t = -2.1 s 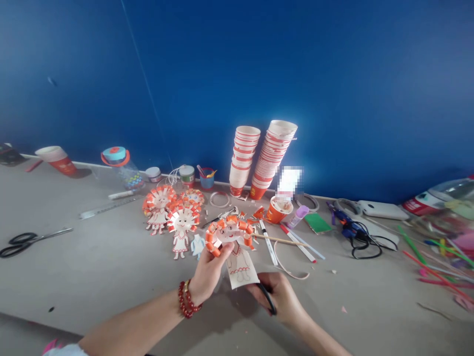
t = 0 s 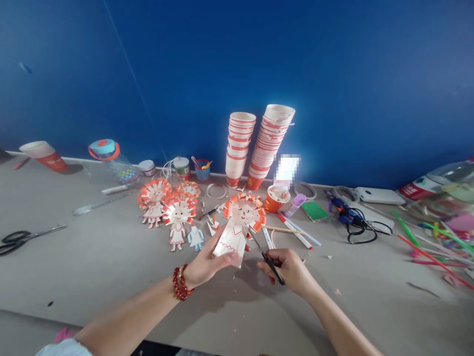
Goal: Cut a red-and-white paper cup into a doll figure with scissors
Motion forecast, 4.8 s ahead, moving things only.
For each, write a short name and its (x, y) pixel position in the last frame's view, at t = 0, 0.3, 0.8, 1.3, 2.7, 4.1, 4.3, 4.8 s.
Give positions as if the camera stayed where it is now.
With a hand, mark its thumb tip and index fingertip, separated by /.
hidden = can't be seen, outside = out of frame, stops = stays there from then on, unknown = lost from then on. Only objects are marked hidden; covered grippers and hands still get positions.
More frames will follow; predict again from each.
red-and-white paper cup doll: (238, 226) (241, 228) (242, 230) (243, 225) (238, 236) stops
black-handled scissors: (266, 258) (264, 259) (266, 262) (262, 260) (254, 271) stops
left hand: (236, 253)/(242, 229) (231, 242)/(241, 229) (229, 244)/(243, 237) (220, 251)/(239, 235) (239, 246)/(244, 246) (236, 244)/(248, 262) (235, 250)/(250, 258) (234, 250)/(253, 257)
right hand: (256, 266)/(271, 275) (256, 270)/(268, 278) (263, 273)/(270, 289) (253, 270)/(267, 279) (251, 281)/(247, 293) (252, 284)/(258, 296) (252, 284)/(259, 297) (250, 283)/(263, 293)

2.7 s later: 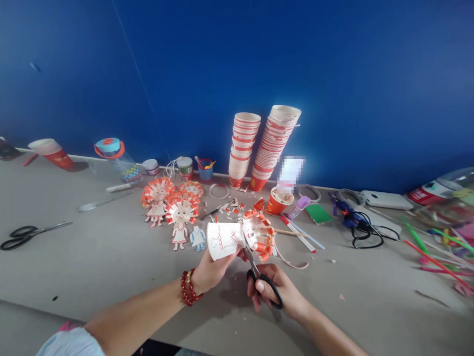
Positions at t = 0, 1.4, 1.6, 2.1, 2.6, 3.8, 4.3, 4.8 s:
red-and-white paper cup doll: (241, 237) (240, 239) (241, 240) (241, 241) (241, 242) hidden (236, 246) (238, 239)
left hand: (242, 248)/(247, 247) (238, 246)/(251, 264) (237, 251)/(253, 260) (237, 252)/(256, 259) (239, 248)/(251, 256) unknown
right hand: (253, 284)/(249, 295) (254, 286)/(260, 299) (254, 286)/(261, 299) (252, 285)/(265, 296) (252, 285)/(267, 295) (248, 289)/(268, 294) (250, 287)/(262, 297) (250, 283)/(275, 288)

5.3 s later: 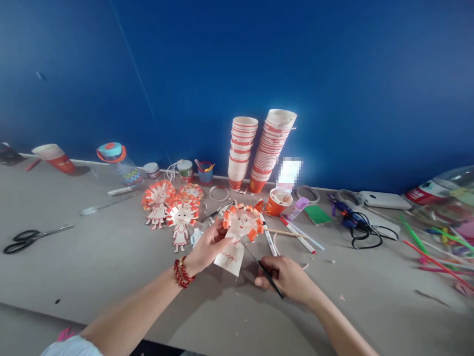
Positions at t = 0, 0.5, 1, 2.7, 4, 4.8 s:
left hand: (235, 239)/(237, 229) (238, 238)/(234, 225) (232, 234)/(229, 223) unknown
right hand: (255, 278)/(268, 280) (248, 275)/(253, 268) (250, 272)/(246, 274) (254, 277)/(266, 281) (246, 271)/(256, 287) (248, 270)/(259, 286)

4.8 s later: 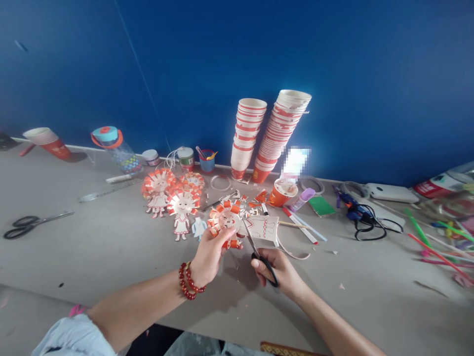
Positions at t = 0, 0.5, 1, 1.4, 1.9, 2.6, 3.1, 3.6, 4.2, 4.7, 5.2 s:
left hand: (236, 227)/(236, 231) (235, 227)/(236, 229) (235, 227)/(235, 230) (234, 227)/(235, 228) (234, 228)/(233, 233) (234, 222)/(233, 226) (231, 222)/(229, 226) (230, 221)/(225, 228) (230, 221)/(229, 226) (231, 222)/(234, 221) (230, 220)/(230, 227)
right hand: (251, 260)/(261, 275) (251, 259)/(261, 275) (250, 260)/(262, 275) (250, 260)/(264, 274) (249, 260)/(267, 273) (255, 262)/(261, 280) (256, 262)/(265, 282) (255, 265)/(269, 279) (252, 268)/(273, 276) (259, 268)/(273, 286) (260, 268)/(271, 284)

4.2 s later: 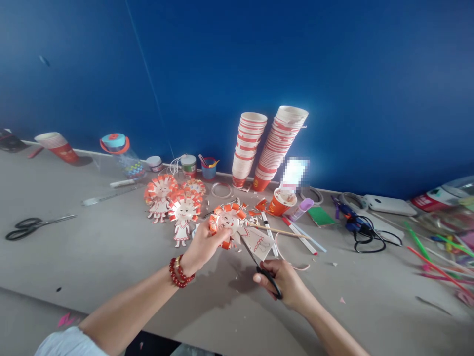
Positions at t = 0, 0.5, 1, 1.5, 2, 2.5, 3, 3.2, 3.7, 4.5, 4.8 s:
red-and-white paper cup doll: (239, 231) (240, 232) (238, 229) (242, 227) (245, 225) (248, 226) (253, 230) (251, 229) (253, 234) stops
right hand: (251, 277)/(272, 286) (258, 277)/(272, 297) (259, 277)/(270, 294) (257, 274)/(273, 288) (256, 272)/(264, 282) (252, 273)/(261, 283) (257, 274)/(263, 284) (259, 272)/(265, 283) (258, 270)/(261, 280) (255, 272)/(267, 278) (255, 272)/(268, 279)

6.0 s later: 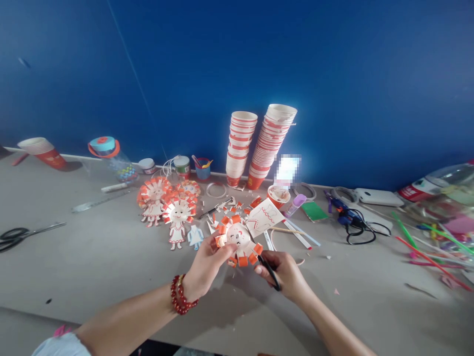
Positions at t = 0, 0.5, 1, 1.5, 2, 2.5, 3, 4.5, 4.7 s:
red-and-white paper cup doll: (248, 232) (245, 226) (237, 224) (259, 253) (247, 270) (249, 269) (250, 268) (250, 268) (242, 260)
black-handled scissors: (264, 261) (265, 258) (273, 250) (287, 247) (269, 251) (272, 247) (271, 246) (272, 246) (277, 241)
left hand: (236, 243)/(235, 244) (231, 239)/(230, 237) (234, 240)/(233, 236) (252, 279)/(259, 250) (252, 261)/(254, 253) (253, 261)/(255, 255) (253, 259)/(255, 254) (252, 258)/(256, 255) (246, 250)/(248, 251)
right hand: (251, 271)/(270, 274) (259, 265)/(260, 272) (268, 260)/(261, 261) (264, 254)/(270, 245) (255, 266)/(258, 256) (258, 262)/(259, 254) (258, 260)/(262, 255) (258, 260)/(261, 254) (262, 253)/(265, 249)

